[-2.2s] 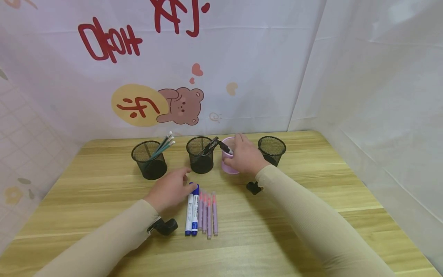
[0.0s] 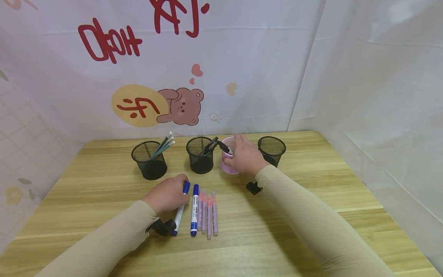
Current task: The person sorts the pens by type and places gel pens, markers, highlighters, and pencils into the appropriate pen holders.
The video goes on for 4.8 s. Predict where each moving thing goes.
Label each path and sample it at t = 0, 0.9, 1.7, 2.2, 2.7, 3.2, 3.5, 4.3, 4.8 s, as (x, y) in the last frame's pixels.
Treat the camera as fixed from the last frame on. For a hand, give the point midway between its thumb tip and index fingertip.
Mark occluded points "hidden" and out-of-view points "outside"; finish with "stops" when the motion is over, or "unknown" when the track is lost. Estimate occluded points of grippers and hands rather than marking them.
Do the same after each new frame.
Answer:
blue-capped white marker: (181, 209) (184, 198) (194, 180) (198, 172) (198, 161) (198, 151) (201, 146) (209, 143) (213, 143)
left hand: (187, 191) (191, 179) (192, 160) (192, 154) (187, 147) (185, 142) (187, 139) (198, 136) (204, 137)

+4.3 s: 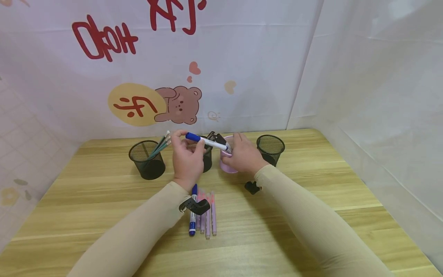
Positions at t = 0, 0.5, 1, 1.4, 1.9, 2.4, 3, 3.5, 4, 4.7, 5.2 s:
blue-capped white marker: (207, 142) (212, 142) (215, 144) (225, 148) stops
blue-capped white marker: (193, 216) (193, 216) (193, 216) (193, 216) (193, 216) (193, 216) (193, 216) (193, 216) (193, 216) (186, 209) (185, 209)
left hand: (196, 135) (202, 136) (205, 137) (209, 140) (210, 144) (209, 159) (202, 175) (197, 185) (195, 192) (192, 194) (191, 194)

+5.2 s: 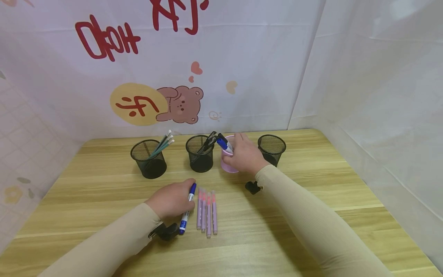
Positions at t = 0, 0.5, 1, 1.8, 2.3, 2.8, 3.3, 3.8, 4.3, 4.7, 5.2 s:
blue-capped white marker: (188, 209) (188, 207) (188, 200) (191, 185) (194, 175) (197, 165) (197, 151) (198, 143) (200, 141) (205, 141) (209, 142)
left hand: (193, 193) (193, 191) (194, 181) (190, 169) (189, 161) (189, 152) (186, 141) (186, 136) (190, 135) (194, 136) (200, 136)

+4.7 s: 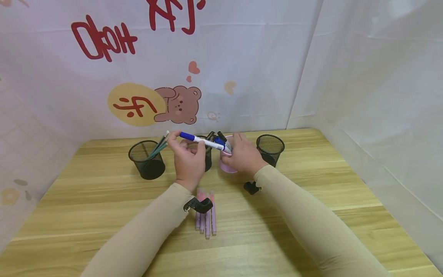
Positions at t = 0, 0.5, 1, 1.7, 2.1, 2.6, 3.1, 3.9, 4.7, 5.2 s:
blue-capped white marker: (202, 141) (207, 141) (211, 143) (216, 144) (220, 147) (227, 151) stops
left hand: (192, 136) (197, 136) (201, 137) (206, 139) (209, 141) (212, 143) (215, 151) (206, 172) (199, 183) (196, 186)
right hand: (227, 149) (228, 149) (227, 150) (227, 149) (227, 149) (227, 150) (227, 149) (228, 148) (233, 148) (262, 145)

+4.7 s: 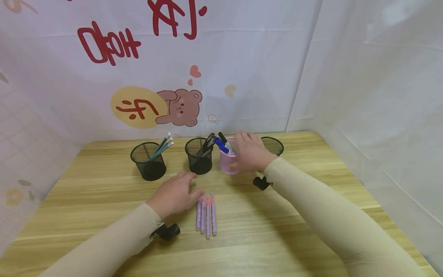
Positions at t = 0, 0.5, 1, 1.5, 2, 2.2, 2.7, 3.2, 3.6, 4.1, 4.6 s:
purple highlighter with pink cap: (199, 212) (199, 212) (199, 212) (199, 212) (195, 215) (195, 215) (193, 217) (191, 209) (190, 199) (189, 186) (196, 170)
left hand: (200, 184) (196, 187) (196, 192) (198, 198) (200, 195) (199, 195) (197, 198) (197, 191) (194, 179) (191, 169) (191, 158)
right hand: (233, 150) (262, 147) (265, 148) stops

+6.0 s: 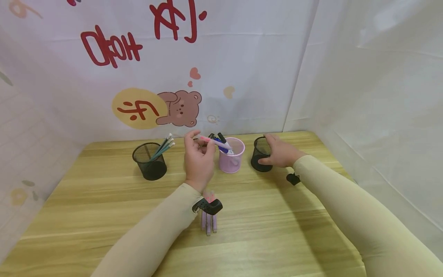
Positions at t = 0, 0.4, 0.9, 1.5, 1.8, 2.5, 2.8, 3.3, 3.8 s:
purple highlighter with pink cap: (215, 142) (224, 139) (234, 138) (247, 137) (250, 140) (253, 144) (261, 149) stops
left hand: (206, 136) (215, 132) (227, 131) (242, 130) (245, 131) (247, 136) (251, 138) (254, 148) (226, 165)

